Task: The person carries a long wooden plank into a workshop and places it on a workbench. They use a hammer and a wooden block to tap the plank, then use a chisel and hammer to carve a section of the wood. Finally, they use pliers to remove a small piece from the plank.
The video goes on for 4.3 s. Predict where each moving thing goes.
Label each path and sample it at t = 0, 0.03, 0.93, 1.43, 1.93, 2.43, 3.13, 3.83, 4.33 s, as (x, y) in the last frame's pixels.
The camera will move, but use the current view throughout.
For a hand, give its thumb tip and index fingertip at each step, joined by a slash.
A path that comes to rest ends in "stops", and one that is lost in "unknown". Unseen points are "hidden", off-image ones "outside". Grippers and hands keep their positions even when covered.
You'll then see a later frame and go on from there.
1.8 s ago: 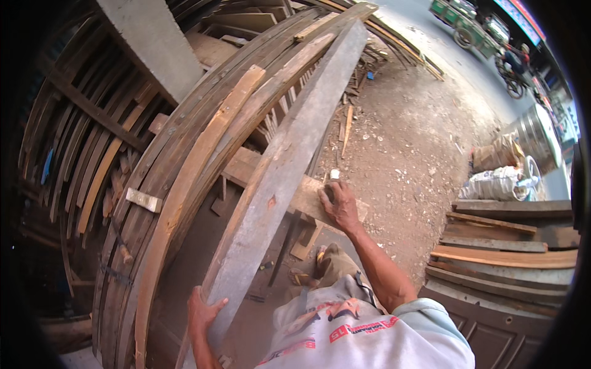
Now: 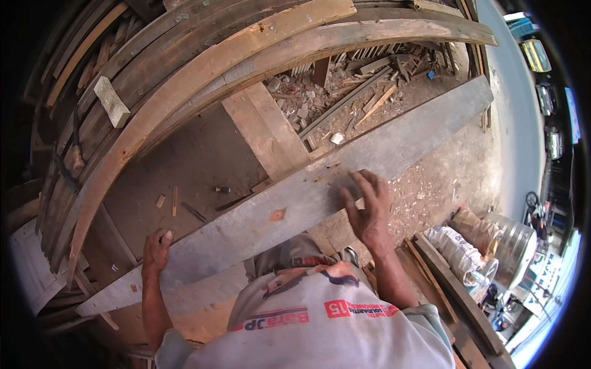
long grey wooden plank: (245, 230) (245, 230) (249, 227) (254, 214) (231, 216) (225, 213) (243, 214) (248, 226) (253, 233)
left hand: (173, 232)/(169, 235) (172, 232)/(169, 235) (171, 229)/(165, 229) (174, 224)/(169, 221) (173, 256)/(157, 248) (170, 258)/(153, 251) (167, 263)/(151, 258) (77, 169)/(69, 172) (74, 168)/(72, 170)
right hand: (350, 191)/(362, 167) (342, 194)/(352, 169) (328, 191)/(342, 165) (282, 235)/(291, 213) (241, 247)/(248, 225) (222, 253)/(215, 235) (234, 245)/(235, 229) (209, 235)/(208, 218) (208, 232)/(209, 217)

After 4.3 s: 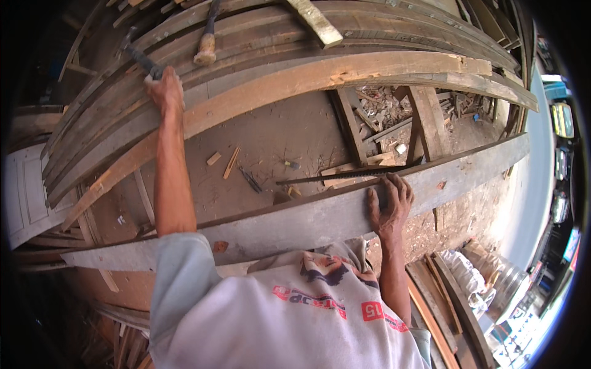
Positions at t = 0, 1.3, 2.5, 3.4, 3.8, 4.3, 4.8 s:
long grey wooden plank: (380, 205) (373, 187) stops
claw hammer with black handle: (146, 63) (428, 221) (484, 180) (485, 192) (500, 202) (473, 186) (473, 192)
chisel with wooden handle: (209, 35) (169, 49) (331, 203) (347, 205) (400, 189) (381, 204) (385, 209)
left hand: (168, 67)/(157, 71) (166, 55)/(157, 52) (353, 182)/(332, 179) (369, 175)/(340, 170) (426, 196)/(406, 165) (402, 211)/(388, 182) (403, 214)/(393, 186)
right hand: (374, 190)/(386, 176) (416, 226)/(413, 228) (485, 189)/(478, 187) (477, 199)/(471, 196) (494, 210)/(480, 204) (468, 185)/(460, 190) (469, 190)/(465, 196)

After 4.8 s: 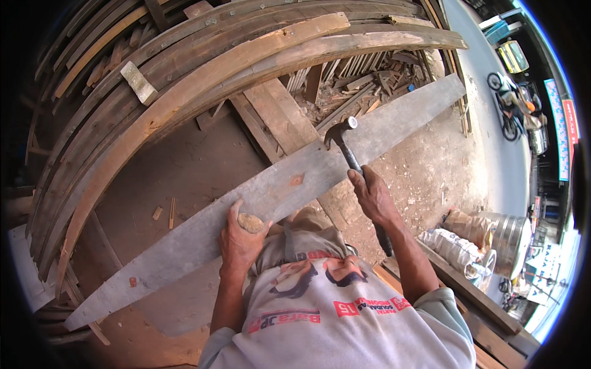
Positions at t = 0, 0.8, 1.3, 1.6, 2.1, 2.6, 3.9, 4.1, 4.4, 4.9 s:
claw hammer with black handle: (356, 169) (380, 173) (374, 172) (371, 174) (387, 172) (386, 178) (392, 166) (385, 173) (397, 166) (488, 143)
chisel with wooden handle: (249, 224) (220, 219) (343, 105) (362, 91) (369, 85) (361, 86) (373, 107) (373, 109) (375, 106) (391, 102)
left hand: (269, 225)/(242, 200) (250, 223)/(228, 202) (385, 115)/(322, 75) (395, 103)/(366, 76) (391, 103)/(374, 85) (384, 97)/(366, 78) (387, 123)/(378, 105) (388, 123)/(380, 107) (390, 121)/(382, 105) (403, 117)/(395, 98)
right hand: (352, 169)/(360, 178) (373, 175)/(375, 182) (369, 181)/(369, 189) (369, 183)/(369, 190) (384, 183)/(380, 184) (382, 186)/(383, 180) (388, 178)/(386, 174) (383, 184)/(383, 178) (393, 179)/(390, 173) (466, 157)/(461, 142)

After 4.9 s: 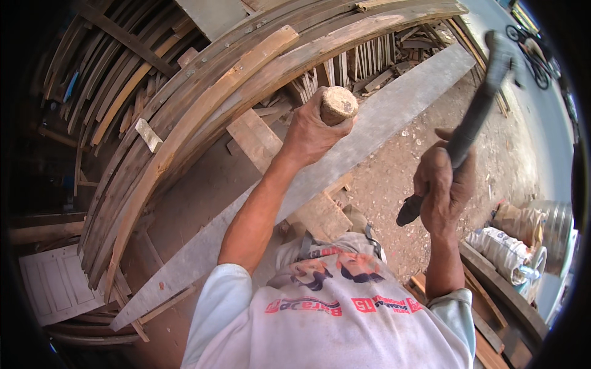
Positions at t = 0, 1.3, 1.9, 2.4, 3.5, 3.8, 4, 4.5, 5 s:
claw hammer with black handle: (469, 125) (409, 106) (482, 75) (377, 123) (377, 129) (379, 128) (375, 125) (382, 127) (380, 124)
chisel with wooden handle: (336, 108) (326, 98) (331, 98) (324, 93) (241, 138) (251, 154) (230, 152) (242, 145) (240, 140)
left hand: (354, 120)/(342, 101) (350, 111)/(335, 92) (351, 113)/(337, 94) (348, 101)/(337, 93) (241, 108)/(240, 107) (237, 132)/(248, 133) (217, 132)/(227, 132) (247, 126)/(245, 131) (252, 123)/(249, 128)
right hand: (431, 154)/(430, 134) (411, 124)/(410, 126) (460, 82)/(452, 90) (369, 129)/(375, 142) (367, 131)/(373, 141) (370, 130)/(375, 140) stops

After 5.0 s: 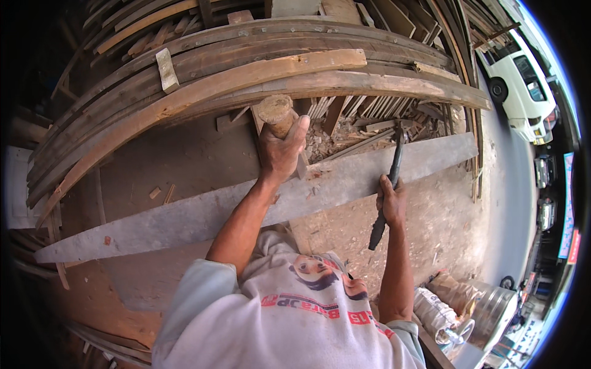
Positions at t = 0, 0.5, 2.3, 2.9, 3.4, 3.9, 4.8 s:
claw hammer with black handle: (393, 173) (513, 95) (338, 94) (381, 160) (387, 163) (385, 161) (387, 157)
chisel with wooden handle: (286, 129) (302, 117) (292, 119) (287, 138) (302, 138) (301, 147) (361, 223)
left hand: (309, 121)/(301, 123) (327, 118)/(312, 106) (315, 115)/(305, 111) (280, 89)/(274, 93) (315, 90)/(326, 101) (316, 161)/(301, 133) (390, 268)/(410, 224)
right hand: (384, 175)/(384, 185) (473, 93)/(465, 96) (363, 111)/(370, 105) (374, 166)/(380, 173) (379, 164)/(381, 174) stops

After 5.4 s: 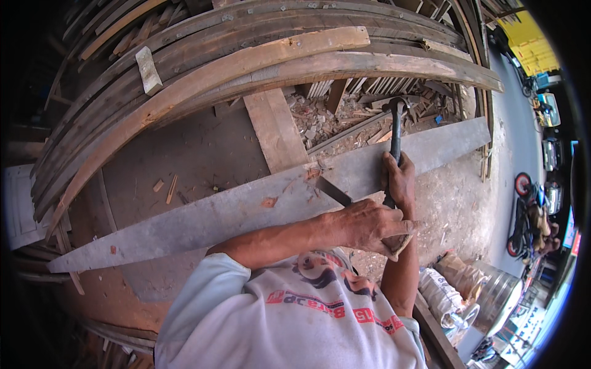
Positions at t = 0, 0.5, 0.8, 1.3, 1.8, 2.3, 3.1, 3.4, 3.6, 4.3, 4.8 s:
claw hammer with black handle: (395, 148) (396, 147) (397, 147) (403, 157) (472, 236) (478, 248) (509, 264) (433, 238) (506, 274) (412, 248) (394, 250)
chisel with wooden handle: (362, 212) (364, 207) (367, 204) (370, 197) (366, 188) (371, 187) (371, 187) (370, 188) (372, 193) (365, 192) (360, 188)
left hand: (391, 255)/(424, 224) (399, 246)/(432, 203) (403, 241)/(433, 195) (402, 221)/(410, 195) (401, 205)/(399, 185) (404, 205)/(404, 185) (403, 206)/(405, 183) (401, 206)/(404, 183) (400, 214)/(403, 192) (394, 216)/(400, 193) (388, 205)/(402, 189)
right hand: (387, 152)/(387, 163) (388, 152)/(388, 163) (388, 153)/(388, 162) (393, 165)/(395, 171) (440, 248)/(449, 241) (447, 247)/(454, 245) (497, 255)/(497, 251) (417, 250)/(421, 252) (497, 258)/(493, 256) (397, 254)/(401, 256) (383, 253)/(384, 259)

